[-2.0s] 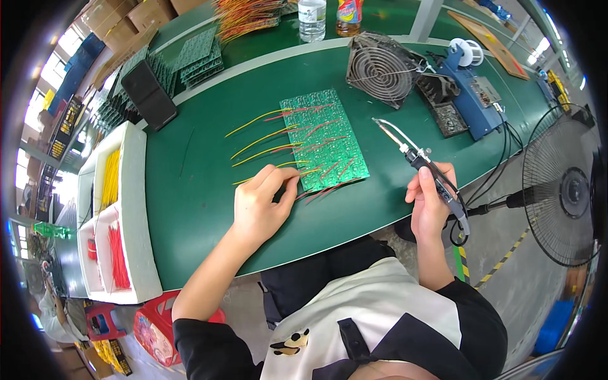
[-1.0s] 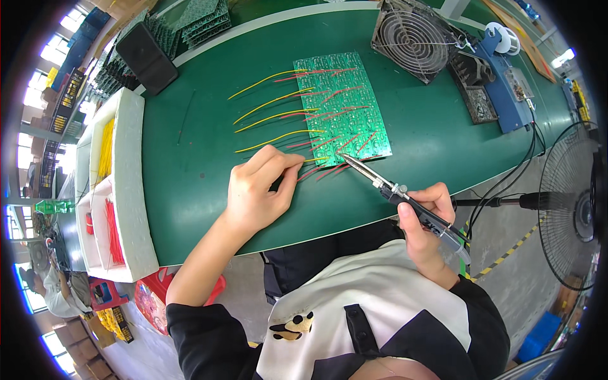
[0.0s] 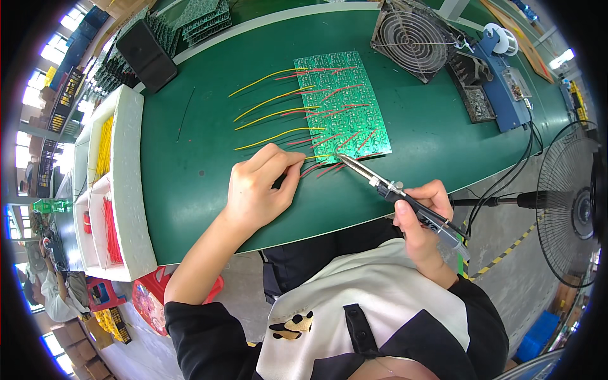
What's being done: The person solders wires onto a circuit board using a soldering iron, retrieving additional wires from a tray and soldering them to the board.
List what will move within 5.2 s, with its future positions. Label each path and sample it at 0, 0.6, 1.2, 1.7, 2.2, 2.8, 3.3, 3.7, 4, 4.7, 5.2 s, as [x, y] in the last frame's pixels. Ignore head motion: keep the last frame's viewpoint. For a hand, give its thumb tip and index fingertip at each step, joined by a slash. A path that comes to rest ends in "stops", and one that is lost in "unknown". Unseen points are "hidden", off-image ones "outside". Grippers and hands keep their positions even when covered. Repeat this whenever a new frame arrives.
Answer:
soldering iron: [401, 198] [471, 160] [462, 159] [459, 155] [457, 157] [465, 164] [456, 152] [464, 158] [462, 157] [461, 158] [457, 155]
green circuit board with wires: [341, 107] [341, 107] [341, 107] [341, 107] [341, 119] [331, 147] stops
yellow wire: [308, 158] [309, 157] [307, 157] [292, 176] stops
small bunch of red wires: hidden hidden hidden hidden hidden hidden hidden [121, 208] [100, 205] [95, 213] [106, 202]
left hand: [294, 161]/[300, 158] [297, 163]/[302, 160] [295, 162]/[301, 161] [284, 99]/[292, 82] [345, 104]/[342, 64] outside outside [129, 214]/[125, 212] [111, 207]/[112, 206] [96, 213]/[99, 211] [121, 200]/[119, 204]
right hand: [397, 203]/[409, 196] [476, 166]/[477, 172] [470, 164]/[470, 169] [464, 158]/[466, 162] [456, 163]/[460, 165] [462, 158]/[461, 159] [465, 155]/[465, 158] [463, 151]/[460, 152] [461, 151]/[460, 153] stops

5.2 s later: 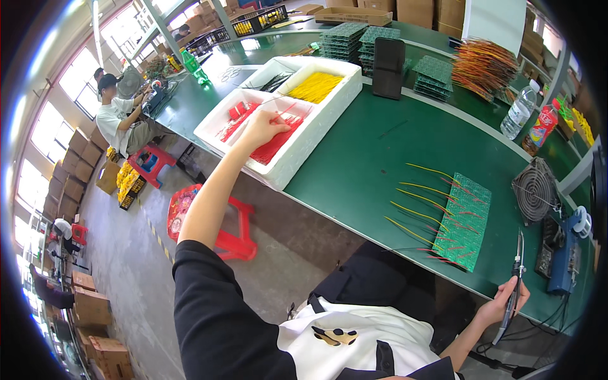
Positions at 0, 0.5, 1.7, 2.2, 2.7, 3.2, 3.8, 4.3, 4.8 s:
soldering iron: [516, 281] [519, 291] [536, 237] [510, 224] [497, 221] [494, 223] [506, 220] [504, 225] [493, 221]
small bunch of red wires: [276, 116] [276, 90] [435, 160] [440, 166] stops
left hand: [290, 127]/[283, 129] [283, 97]/[282, 102] [436, 170]/[437, 167] stops
right hand: [517, 278]/[516, 282] [519, 285]/[518, 287] [534, 229]/[535, 233] [508, 221]/[509, 227] [496, 220]/[498, 226] [491, 219]/[493, 225] [507, 220]/[508, 224] [504, 223]/[505, 228] [494, 219]/[494, 225]

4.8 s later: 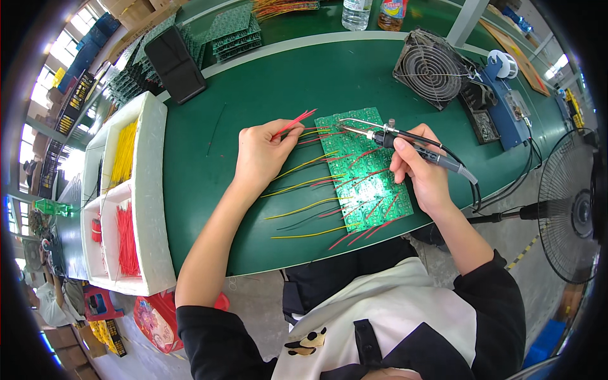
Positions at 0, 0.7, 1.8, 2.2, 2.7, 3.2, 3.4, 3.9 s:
soldering iron: [400, 142] [401, 143] [401, 145] [402, 144] [449, 136] [430, 158] [444, 150] [456, 144]
small bunch of red wires: [293, 123] [291, 123] [290, 121] [289, 120] [285, 122] [280, 122] [273, 123] [239, 109]
left hand: [296, 131]/[296, 127] [295, 131]/[295, 127] [292, 132]/[293, 129] [292, 132]/[293, 128] [293, 132]/[293, 128] [290, 133]/[290, 131] [287, 131]/[286, 130] [247, 116]/[249, 119]
right hand: [400, 140]/[404, 144] [402, 140]/[405, 142] [398, 142]/[402, 144] [405, 140]/[406, 143] [455, 136]/[452, 139] [432, 160]/[433, 158] [443, 155]/[447, 153] [456, 146]/[461, 147]

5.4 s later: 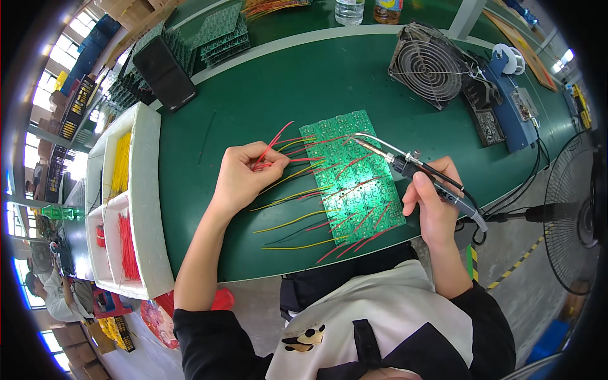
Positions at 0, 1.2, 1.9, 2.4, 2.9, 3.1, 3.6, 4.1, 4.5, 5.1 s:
soldering iron: [414, 172] [402, 181] [394, 183] [412, 174] [453, 156] [463, 156] [461, 154] [444, 172] [413, 196] [404, 198]
small bunch of red wires: [265, 155] [267, 166] [267, 165] [267, 165] [263, 161] [218, 147] [269, 174] [253, 174] [281, 180] [280, 186]
left hand: [282, 163]/[282, 165] [282, 169]/[283, 167] [281, 169]/[282, 167] [282, 168]/[280, 168] [273, 165]/[273, 163] [225, 156]/[226, 155] [275, 180]/[279, 179] [272, 181]/[273, 175] [289, 186]/[290, 180] [291, 186]/[292, 180]
right hand: [418, 174]/[422, 174] [400, 181]/[408, 181] [391, 186]/[400, 183] [416, 176]/[421, 175] [462, 157]/[458, 160] [470, 157]/[465, 162] [463, 157]/[463, 159] [447, 174]/[448, 174] [413, 193]/[421, 194] [403, 200]/[415, 197]

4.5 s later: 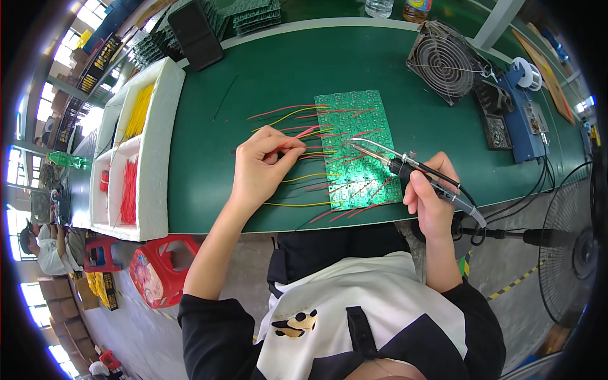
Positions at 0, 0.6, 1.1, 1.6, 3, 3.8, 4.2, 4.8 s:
soldering iron: [412, 176] [404, 177] [405, 176] [465, 155] [469, 167] [467, 166] [465, 166] [432, 185]
small bunch of red wires: [290, 142] [287, 149] [286, 149] [287, 146] hidden hidden hidden [295, 187]
left hand: [296, 150]/[299, 144] [298, 151]/[300, 145] [299, 150]/[301, 144] [297, 153]/[298, 145] [206, 253]/[225, 252] unknown
right hand: [413, 173]/[421, 176] [403, 178]/[414, 178] [406, 177]/[416, 178] [472, 156]/[470, 163] [467, 157]/[465, 163] [463, 157]/[464, 164] [468, 163]/[470, 168] [430, 186]/[436, 186]

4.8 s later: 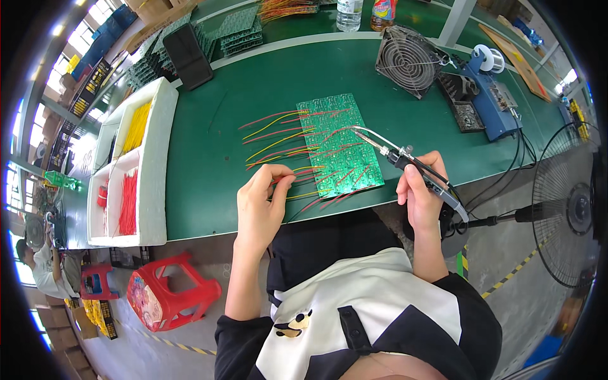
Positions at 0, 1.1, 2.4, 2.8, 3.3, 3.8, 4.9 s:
soldering iron: [409, 166] [396, 185] [408, 189] [453, 164] [449, 156] [456, 152] [435, 165]
green circuit board with wires: [339, 145] [339, 145] [339, 145] [339, 145] [338, 148] [339, 131] [339, 131]
small bunch of red wires: [285, 175] [290, 170] [289, 171] [286, 169] [366, 211] [366, 211] [311, 173]
left hand: [290, 178]/[286, 176] [295, 175]/[296, 170] [294, 175]/[295, 168] [291, 172]/[291, 165] [336, 223]/[341, 221] [330, 210]/[334, 206] [299, 183]/[303, 176]
right hand: [407, 166]/[414, 167] [396, 187]/[407, 186] [410, 189]/[419, 186] [464, 165]/[461, 175] [449, 156]/[453, 159] [452, 152]/[459, 154] [441, 167]/[441, 167]

